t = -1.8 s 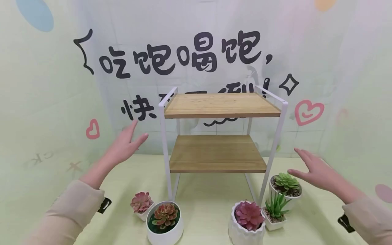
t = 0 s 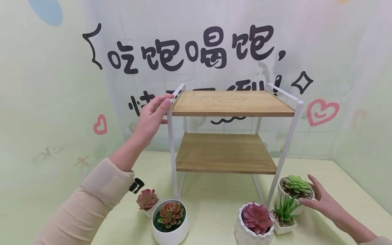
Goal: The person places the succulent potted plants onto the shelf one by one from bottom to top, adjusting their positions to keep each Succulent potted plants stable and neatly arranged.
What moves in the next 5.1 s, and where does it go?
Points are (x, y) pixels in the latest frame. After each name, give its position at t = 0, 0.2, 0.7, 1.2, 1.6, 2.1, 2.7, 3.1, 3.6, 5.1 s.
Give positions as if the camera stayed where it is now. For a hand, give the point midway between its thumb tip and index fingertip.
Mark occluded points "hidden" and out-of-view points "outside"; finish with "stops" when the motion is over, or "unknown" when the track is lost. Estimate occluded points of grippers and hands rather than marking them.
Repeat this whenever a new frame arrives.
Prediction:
green rosette succulent in tapered white pot: (295, 192) (296, 192) (296, 192) (297, 192) (304, 185) (319, 177) (277, 168) (237, 155) (214, 145) (190, 144)
right hand: (298, 186) (295, 188) (294, 190) (295, 189) (304, 179) (323, 170) (279, 158) (237, 145) (211, 135) (184, 136)

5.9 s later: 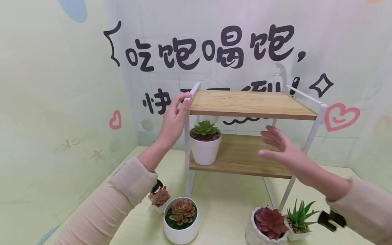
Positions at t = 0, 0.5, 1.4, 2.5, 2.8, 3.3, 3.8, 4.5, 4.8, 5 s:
dark red succulent in ribbed white pot: (268, 228) (268, 228) (267, 228) (268, 229) (268, 229) (264, 218) (256, 182) (245, 146) (243, 145) (242, 145)
right hand: (257, 138) (274, 197) (267, 222) (267, 226) (270, 227) (263, 212) (254, 175) (240, 141) (239, 138) (238, 138)

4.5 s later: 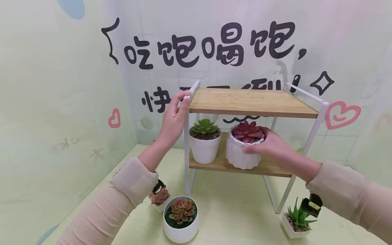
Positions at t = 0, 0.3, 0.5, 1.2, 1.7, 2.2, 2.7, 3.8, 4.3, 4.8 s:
dark red succulent in ribbed white pot: (245, 145) (243, 143) (242, 144) (238, 145) stops
right hand: (241, 139) (239, 136) (238, 137) (234, 140) (233, 140) (233, 140) (239, 140) (185, 210) (177, 211) (176, 211)

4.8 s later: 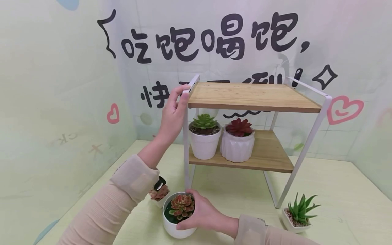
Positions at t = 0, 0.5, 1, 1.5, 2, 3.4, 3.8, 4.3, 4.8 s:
red-green succulent in round white bowl pot: (180, 214) (186, 215) (221, 210) (259, 188) (273, 156) (271, 149) (270, 146) stops
right hand: (176, 207) (183, 207) (218, 199) (257, 177) (271, 147) (270, 137) (270, 133) (270, 133) unknown

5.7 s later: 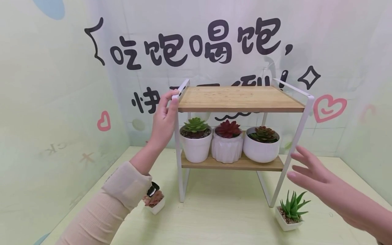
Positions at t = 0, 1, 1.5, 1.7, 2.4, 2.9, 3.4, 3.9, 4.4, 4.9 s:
spiky green aloe in square white pot: (290, 212) (290, 212) (291, 212) (291, 212) (289, 213) (284, 215) (280, 176) (274, 125) (267, 76) (265, 76)
right hand: (290, 160) (297, 215) (288, 212) (287, 211) (285, 218) (281, 219) unknown

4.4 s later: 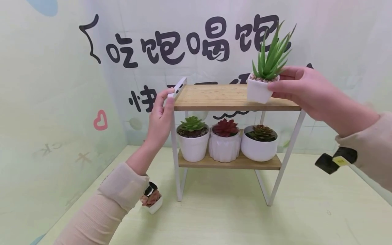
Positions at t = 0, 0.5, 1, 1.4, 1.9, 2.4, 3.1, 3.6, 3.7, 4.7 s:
left hand: (169, 95) (169, 94) (168, 94) (169, 95) (168, 95) (168, 95) (168, 94) (149, 117) (147, 137) (144, 195)
right hand: (261, 83) (260, 80) (257, 82) (254, 81) (265, 68) (293, 80) (291, 92) stops

